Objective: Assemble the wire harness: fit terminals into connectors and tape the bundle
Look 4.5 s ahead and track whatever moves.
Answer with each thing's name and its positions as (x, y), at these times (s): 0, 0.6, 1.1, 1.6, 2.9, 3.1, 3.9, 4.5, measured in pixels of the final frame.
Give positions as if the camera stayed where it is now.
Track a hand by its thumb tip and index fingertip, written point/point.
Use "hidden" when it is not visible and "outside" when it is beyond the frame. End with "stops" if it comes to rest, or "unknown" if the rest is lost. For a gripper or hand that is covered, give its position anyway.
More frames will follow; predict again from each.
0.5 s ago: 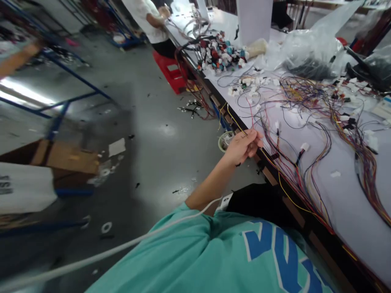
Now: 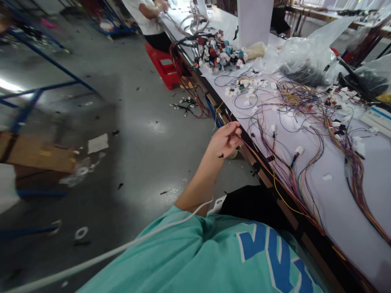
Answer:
bundle of multicolored harness wires: (281, 184) (302, 186) (294, 162) (295, 164) (295, 163) (294, 162) (296, 174) (297, 173)
green connector with dark wire: hidden hidden hidden hidden (242, 84) (242, 86) (325, 169) (284, 171)
left hand: (237, 123)/(238, 126) (295, 129)/(293, 136) (292, 117)/(293, 120) (245, 109)/(245, 111) (237, 88)/(239, 83) (238, 88)/(239, 88) (305, 161)/(308, 163) (269, 167)/(276, 176)

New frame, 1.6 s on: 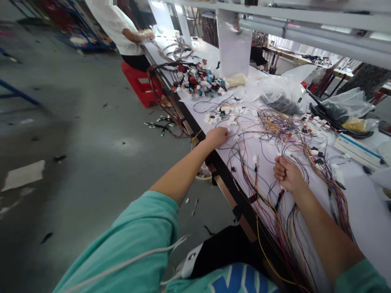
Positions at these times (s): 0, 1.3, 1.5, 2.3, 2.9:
bundle of multicolored harness wires: (282, 203) (282, 204) (281, 202) (284, 216) (285, 211)
green connector with dark wire: hidden (223, 112) (223, 113) (314, 209) (269, 233)
left hand: (226, 138)/(227, 139) (217, 116)/(220, 111) (219, 116)/(220, 115) (292, 200)/(296, 202) (250, 232)/(260, 238)
right hand: (277, 157)/(278, 161) (277, 156)/(276, 163) (277, 155)/(275, 162) (277, 157)/(277, 162) (291, 152)/(290, 153)

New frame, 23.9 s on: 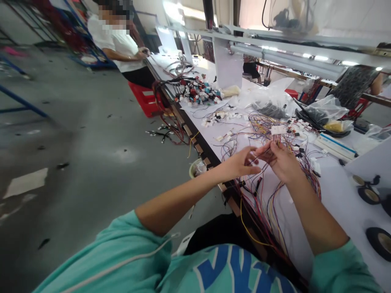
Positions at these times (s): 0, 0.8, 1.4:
bundle of multicolored harness wires: (261, 189) (271, 191) (269, 202)
white connector with white wire: (273, 145) (288, 152) (281, 141)
right hand: (268, 140)/(266, 148) (290, 139)/(290, 144) (285, 119)/(282, 133)

